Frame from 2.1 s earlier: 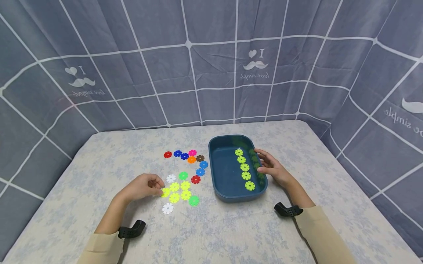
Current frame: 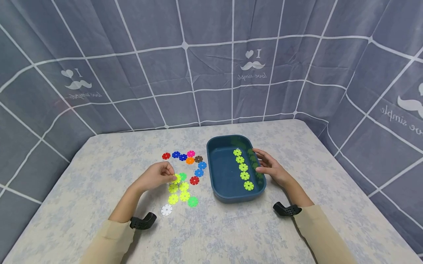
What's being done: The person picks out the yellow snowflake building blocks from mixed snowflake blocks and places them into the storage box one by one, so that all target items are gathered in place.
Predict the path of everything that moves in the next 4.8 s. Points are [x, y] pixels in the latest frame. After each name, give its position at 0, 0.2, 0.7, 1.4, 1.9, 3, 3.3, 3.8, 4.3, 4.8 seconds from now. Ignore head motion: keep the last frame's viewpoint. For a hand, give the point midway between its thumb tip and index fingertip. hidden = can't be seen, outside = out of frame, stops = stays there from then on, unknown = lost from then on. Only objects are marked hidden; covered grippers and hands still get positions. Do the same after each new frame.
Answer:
yellow snowflake block: [176, 178] [182, 176] [194, 165] [202, 156] [211, 150] [226, 147] [229, 145] [232, 146] [231, 154] [230, 155]
left hand: [172, 178] [177, 175] [188, 166] [197, 156] [205, 150] [222, 145] [225, 144] [229, 145] [229, 151] [227, 153]

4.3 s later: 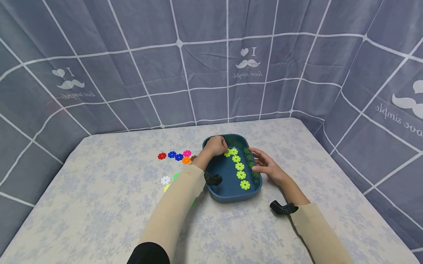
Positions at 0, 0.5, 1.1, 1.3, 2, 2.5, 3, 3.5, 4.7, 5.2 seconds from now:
left hand: [226, 151] [223, 152] [221, 152] [221, 151] [220, 146] [211, 144] [196, 145] [182, 154] [166, 187] [166, 190]

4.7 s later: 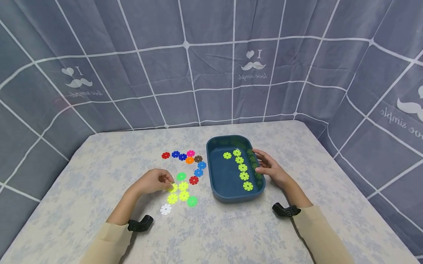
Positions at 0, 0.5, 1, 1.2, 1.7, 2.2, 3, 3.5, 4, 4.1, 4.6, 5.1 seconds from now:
yellow snowflake block: [173, 188] [173, 188] [173, 187] [173, 187] [173, 187] [178, 180] [189, 167] [199, 161] [209, 158] [211, 157] [222, 157] [228, 158]
left hand: [170, 186] [170, 189] [170, 189] [170, 187] [170, 184] [174, 177] [185, 166] [195, 160] [205, 156] [207, 155] [219, 154] [226, 156]

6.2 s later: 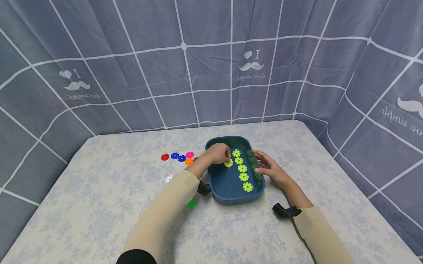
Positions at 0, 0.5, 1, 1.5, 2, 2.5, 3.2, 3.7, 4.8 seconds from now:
left hand: [228, 162] [229, 161] [227, 160] [225, 159] [229, 156] [227, 155] [217, 154] [202, 157] [177, 185]

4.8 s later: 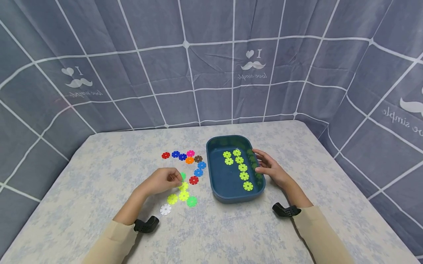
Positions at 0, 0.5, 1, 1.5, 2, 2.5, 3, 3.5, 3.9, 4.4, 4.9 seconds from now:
yellow snowflake block: [172, 199] [172, 199] [173, 199] [173, 198] [173, 198] [173, 198] [172, 196] [175, 187] [184, 179] [193, 173] [205, 170]
left hand: [178, 183] [172, 195] [171, 199] [171, 199] [171, 199] [170, 199] [169, 196] [173, 187] [180, 180] [190, 174] [202, 170]

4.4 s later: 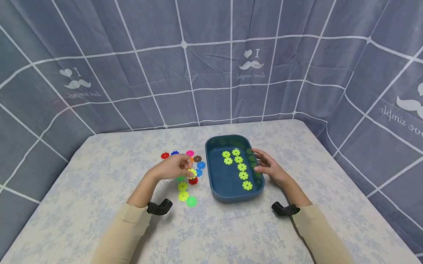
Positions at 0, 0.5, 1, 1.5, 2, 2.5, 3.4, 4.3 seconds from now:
yellow snowflake block: [192, 173] [204, 170] [216, 165] [222, 165] [228, 165] [230, 168] stops
left hand: [189, 174] [201, 170] [213, 165] [221, 165] [227, 166] [229, 168] stops

